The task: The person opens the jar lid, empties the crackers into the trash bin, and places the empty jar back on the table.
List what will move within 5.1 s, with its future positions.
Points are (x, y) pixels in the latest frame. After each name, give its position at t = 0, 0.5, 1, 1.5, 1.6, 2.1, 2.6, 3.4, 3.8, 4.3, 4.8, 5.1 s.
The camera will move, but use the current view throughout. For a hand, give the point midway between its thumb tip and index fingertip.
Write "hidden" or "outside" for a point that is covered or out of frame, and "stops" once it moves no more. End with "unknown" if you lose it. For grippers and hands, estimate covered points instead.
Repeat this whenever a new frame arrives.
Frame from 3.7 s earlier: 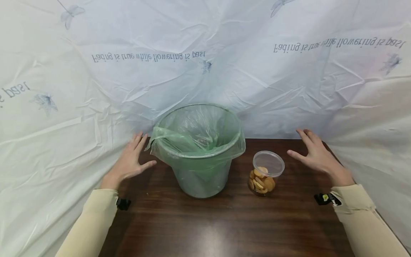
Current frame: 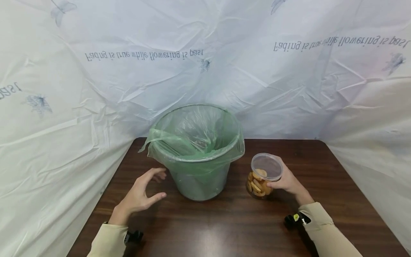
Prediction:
clear plastic cracker jar: (261, 181) (261, 182) (262, 186) (257, 185) (257, 186) (255, 189) (253, 191) (250, 193) (250, 194) (245, 194) stops
clear round jar lid: (266, 167) (266, 168) (267, 173) (262, 173) (262, 173) (260, 176) (257, 178) (255, 181) (255, 181) (250, 182) stops
left hand: (165, 184) (171, 189) (176, 198) (178, 193) (178, 193) (180, 193) (183, 196) (189, 201) (190, 200) (192, 199) (196, 199) (198, 200)
right hand: (270, 170) (269, 173) (269, 177) (264, 177) (263, 178) (261, 181) (260, 183) (257, 186) (256, 187) (251, 188) stops

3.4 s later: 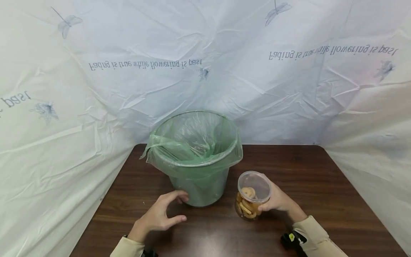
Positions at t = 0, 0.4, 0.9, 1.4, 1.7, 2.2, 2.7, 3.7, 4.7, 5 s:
left hand: (188, 208) (189, 207) (191, 206) (195, 206) (197, 207) (203, 211) (209, 211) (216, 210) (220, 204) (222, 203)

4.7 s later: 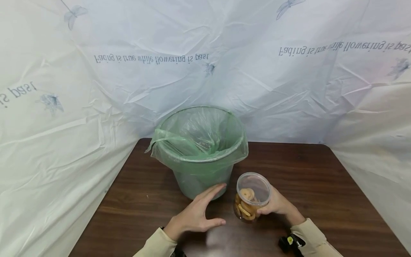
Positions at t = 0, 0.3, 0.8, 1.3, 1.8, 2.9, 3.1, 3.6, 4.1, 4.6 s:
left hand: (226, 205) (229, 204) (232, 204) (237, 201) (240, 201) (246, 196) (248, 194) (249, 193) (251, 192) (253, 191)

